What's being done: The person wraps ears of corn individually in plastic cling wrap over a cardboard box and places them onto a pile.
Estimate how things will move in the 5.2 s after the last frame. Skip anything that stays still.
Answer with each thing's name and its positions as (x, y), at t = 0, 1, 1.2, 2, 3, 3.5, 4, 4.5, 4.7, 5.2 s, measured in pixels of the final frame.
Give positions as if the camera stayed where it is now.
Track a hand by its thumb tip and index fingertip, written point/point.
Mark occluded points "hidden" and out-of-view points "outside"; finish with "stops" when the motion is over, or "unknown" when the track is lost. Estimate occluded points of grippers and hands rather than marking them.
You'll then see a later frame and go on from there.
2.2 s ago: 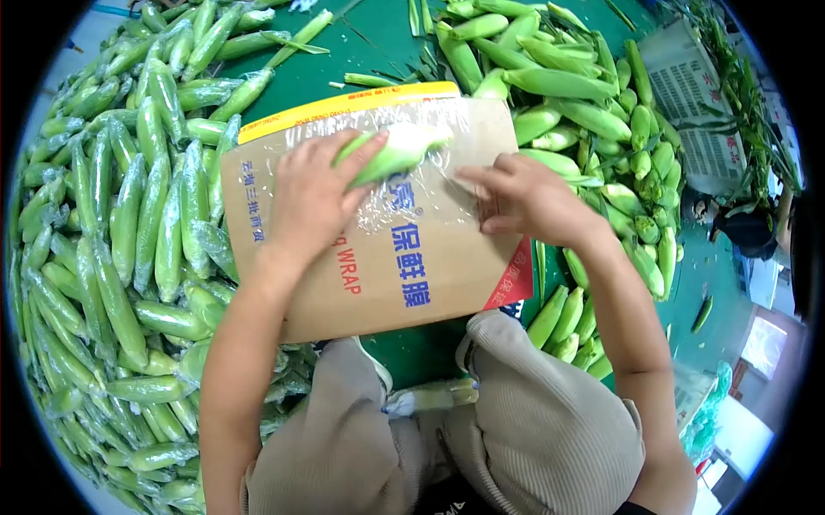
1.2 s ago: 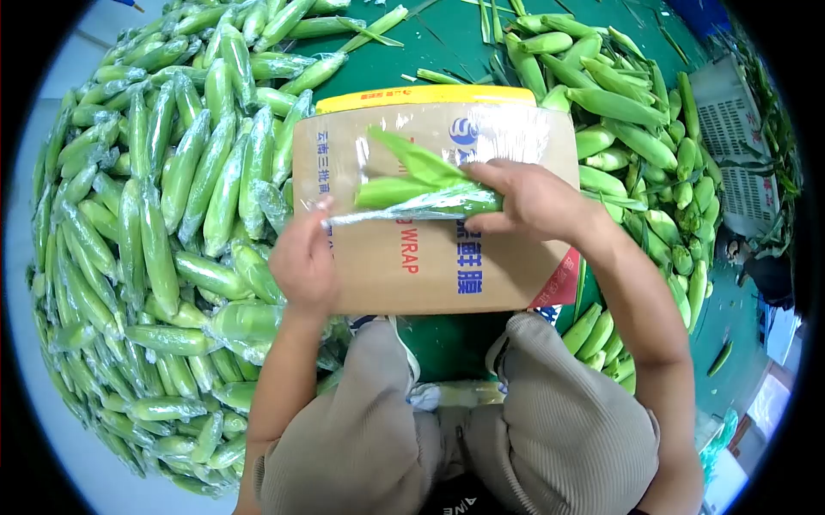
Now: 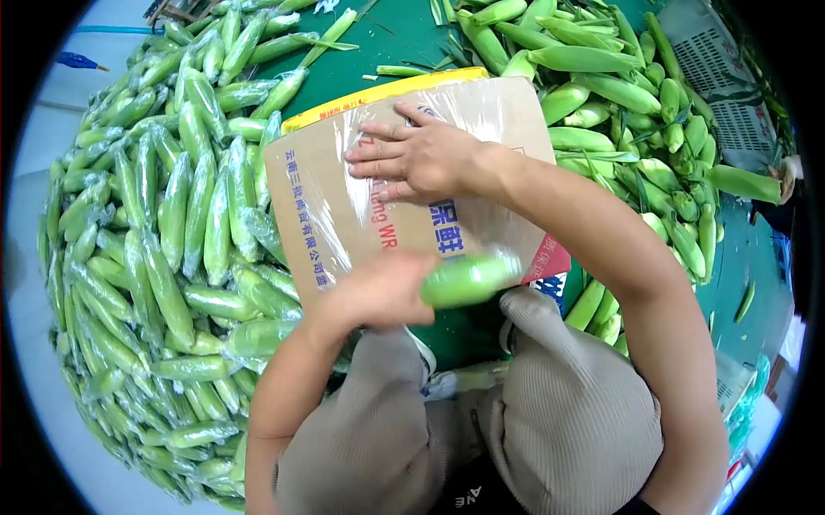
green ear of corn: (445, 283) (305, 340) (339, 365) hidden hidden hidden hidden hidden hidden hidden
green ear of corn: hidden (650, 249) (650, 249) (588, 242) (425, 141) (387, 138) (381, 208) (402, 167) (430, 213) (437, 368)
clear plastic cling wrap: (387, 174) (416, 156) (416, 156) (416, 156) (445, 167) (372, 190) (383, 141) (430, 116) (428, 118) (412, 158)
left hand: (427, 312)/(435, 277) (277, 357)/(257, 301) (364, 421)/(346, 347) (394, 258)/(388, 204) (384, 184)/(396, 134) (339, 226)/(326, 206) (422, 225)/(399, 160) (383, 190)/(395, 140) (407, 244)/(411, 203) (409, 400)/(441, 355)
right hand: (385, 201)/(357, 170) (364, 382)/(328, 328) (400, 397)/(365, 371) (591, 283)/(603, 269) (546, 169)/(540, 150) (452, 171)/(430, 119) (428, 227)/(414, 148) (411, 203)/(419, 166) (382, 180)/(352, 148) (461, 368)/(430, 321)

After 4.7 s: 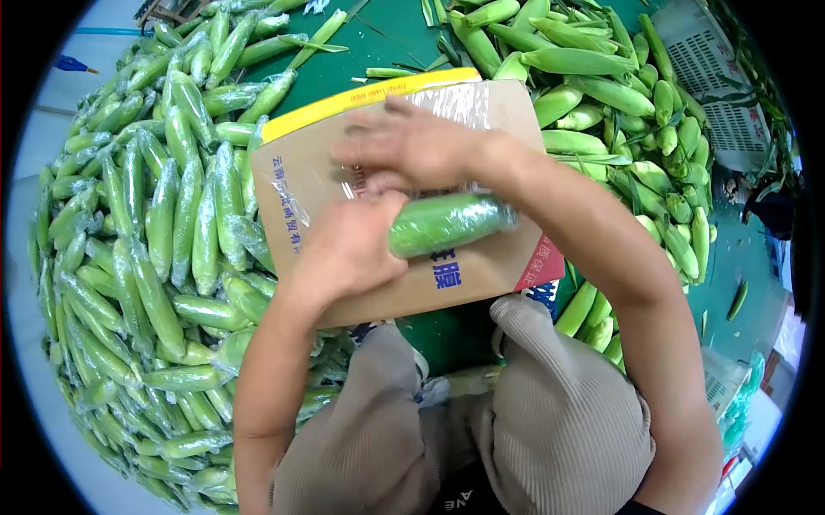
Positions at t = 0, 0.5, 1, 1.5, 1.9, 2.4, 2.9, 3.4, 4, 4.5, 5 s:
green ear of corn: (423, 228) (431, 382) (364, 370) hidden hidden hidden hidden hidden hidden hidden hidden
green ear of corn: hidden hidden hidden (672, 215) (377, 165) (384, 162) (369, 157) (389, 235) (405, 172) (444, 374) (284, 354)
clear plastic cling wrap: (419, 122) (402, 163) (402, 163) (402, 163) (402, 163) (430, 183) (367, 195) (368, 162) (358, 133) (392, 143) (392, 143)
left hand: (398, 254)/(402, 212) (403, 411)/(435, 365) (320, 366)/(312, 290) (369, 262)/(369, 220) (331, 296)/(318, 277) (385, 187)/(391, 132) (324, 247)/(308, 224) (380, 252)/(367, 220) (384, 189)/(384, 144) (414, 403)/(444, 362) (228, 370)/(222, 302)
right hand: (372, 188)/(341, 155) (455, 378)/(422, 330) (472, 305)/(448, 264) (670, 221)/(697, 200) (441, 182)/(416, 131) (518, 201)/(511, 188) (434, 180)/(411, 127) (432, 251)/(403, 193) (380, 107)/(383, 110) (412, 271)/(368, 218) (386, 396)/(342, 349)

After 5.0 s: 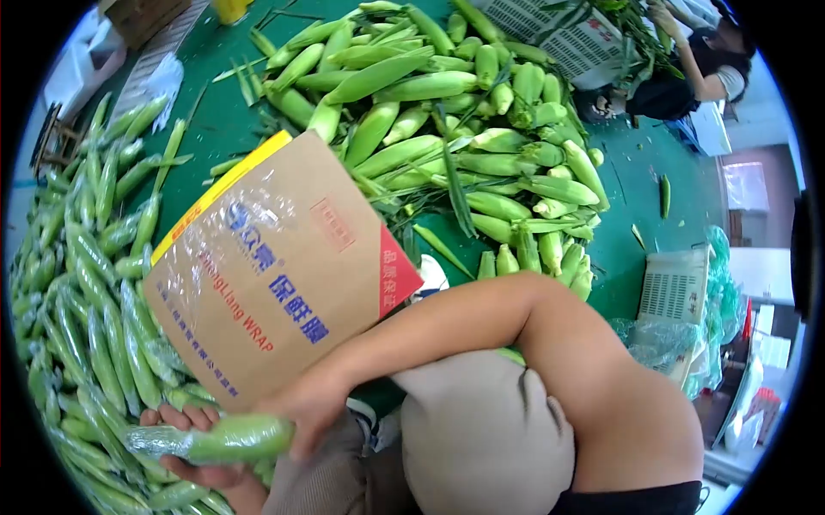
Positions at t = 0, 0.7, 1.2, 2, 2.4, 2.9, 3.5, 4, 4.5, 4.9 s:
green ear of corn: (217, 439) (264, 454) (264, 454) (264, 454) (264, 454) (264, 454) (264, 454) hidden hidden hidden
green ear of corn: hidden (496, 111) (205, 224) (203, 239) (218, 249) (199, 281) (263, 290) (328, 422) hidden hidden
clear plastic cling wrap: (232, 232) (232, 232) (232, 232) (220, 265) (214, 282) (214, 220) (227, 234) (248, 239) stops
left hand: (167, 455)/(147, 408) (225, 295)/(211, 274) (205, 258)/(183, 217) (211, 316)/(185, 299) (182, 313)/(171, 303) (174, 248)/(152, 223) (255, 325)/(249, 290) (290, 447)/(262, 383) (208, 429)/(180, 385) (226, 421)/(213, 391)
right hand: (299, 448)/(255, 421) (538, 116)/(534, 85) (265, 208)/(239, 174) (250, 238)/(217, 202) (266, 254)/(234, 219) (235, 285)/(206, 233) (227, 269)/(198, 258) (363, 434)/(325, 411) (288, 374)/(263, 352) (505, 166)/(499, 152)

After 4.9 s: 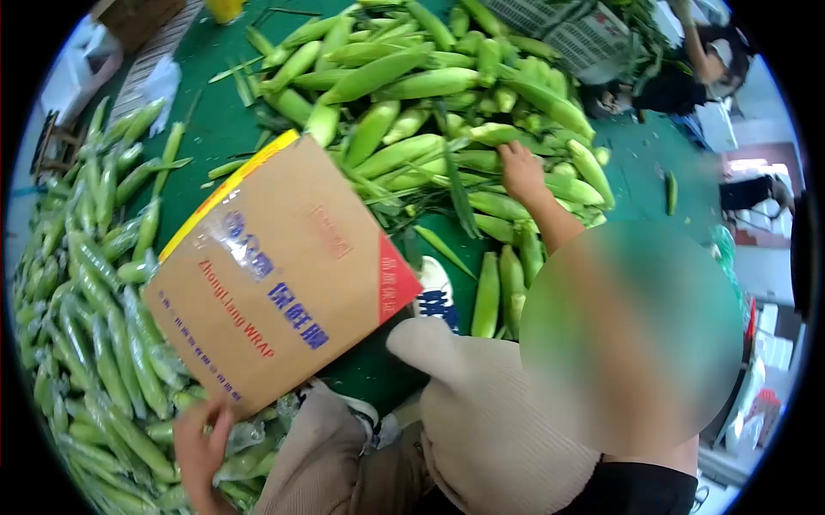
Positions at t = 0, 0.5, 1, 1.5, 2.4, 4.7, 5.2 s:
green ear of corn: (496, 134) (411, 123) (335, 304) (335, 304) (336, 371) hidden hidden
clear plastic cling wrap: (226, 219) (226, 219) (229, 229) (257, 240) (246, 254) hidden hidden
left hand: (230, 426)/(217, 397) (194, 292)/(158, 263) (157, 276)/(147, 266) (210, 390)/(207, 378) (288, 328)/(273, 288) unknown
right hand: (508, 165)/(502, 151) (414, 171)/(412, 106) (250, 276)/(266, 239) (349, 243)/(355, 238) (387, 356)/(332, 312) unknown

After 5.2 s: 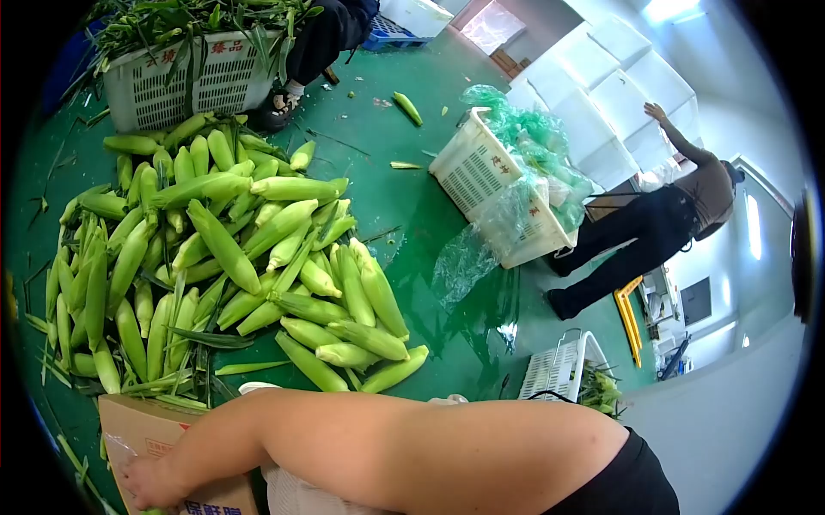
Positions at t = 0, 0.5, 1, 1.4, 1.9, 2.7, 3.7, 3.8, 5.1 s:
green ear of corn: (224, 246) (224, 246) (224, 246) (224, 246) hidden hidden outside (147, 504) outside
clear plastic cling wrap: hidden hidden (131, 495) (159, 499) (165, 489) (165, 489) (165, 489) (179, 469) (153, 514)

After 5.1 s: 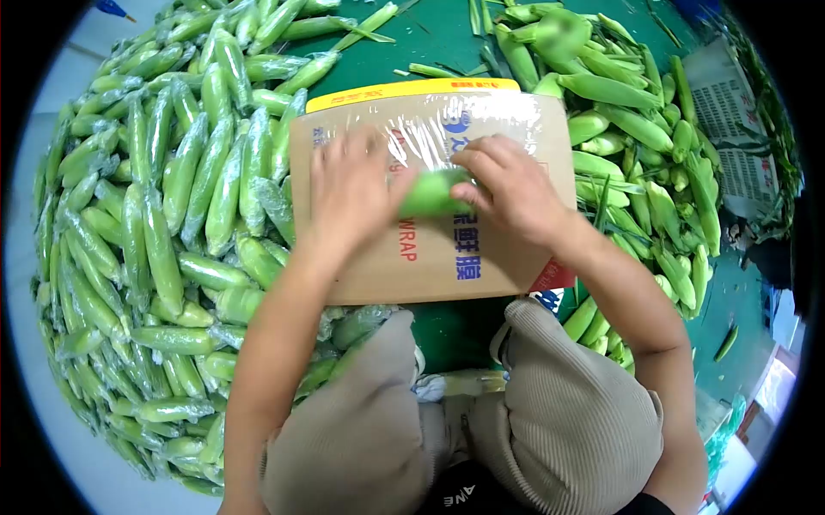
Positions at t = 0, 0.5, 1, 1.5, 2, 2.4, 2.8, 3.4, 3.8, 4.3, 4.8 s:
green ear of corn: (419, 193) (443, 169) (441, 387) (314, 276) (262, 308) (224, 332) stops
green ear of corn: hidden hidden (662, 212) (662, 212) (651, 200) (653, 166) (449, 125) (458, 135) (440, 127) (438, 153) (434, 170)
clear plastic cling wrap: (419, 139) (416, 119) (452, 143) (452, 143) (452, 143) (452, 143) (452, 143) (452, 116) (394, 169) (395, 172) (423, 124)
left hand: (397, 176)/(381, 137) (419, 164)/(441, 131) (412, 394)/(452, 361) (264, 240)/(267, 208) (353, 254)/(355, 203) (403, 219)/(406, 175) (417, 161)/(423, 107) (432, 174)/(435, 117) (336, 183)/(329, 171) (341, 193)/(333, 180) (426, 151)/(403, 107)
right hand: (451, 201)/(455, 158) (449, 143)/(448, 123) (433, 224)/(404, 171) (419, 346)/(393, 277) (641, 215)/(666, 218) (630, 205)/(650, 188) (512, 167)/(500, 108) (485, 160)/(489, 122) (487, 169)/(490, 127) (496, 196)/(499, 147) (451, 200)/(455, 127)

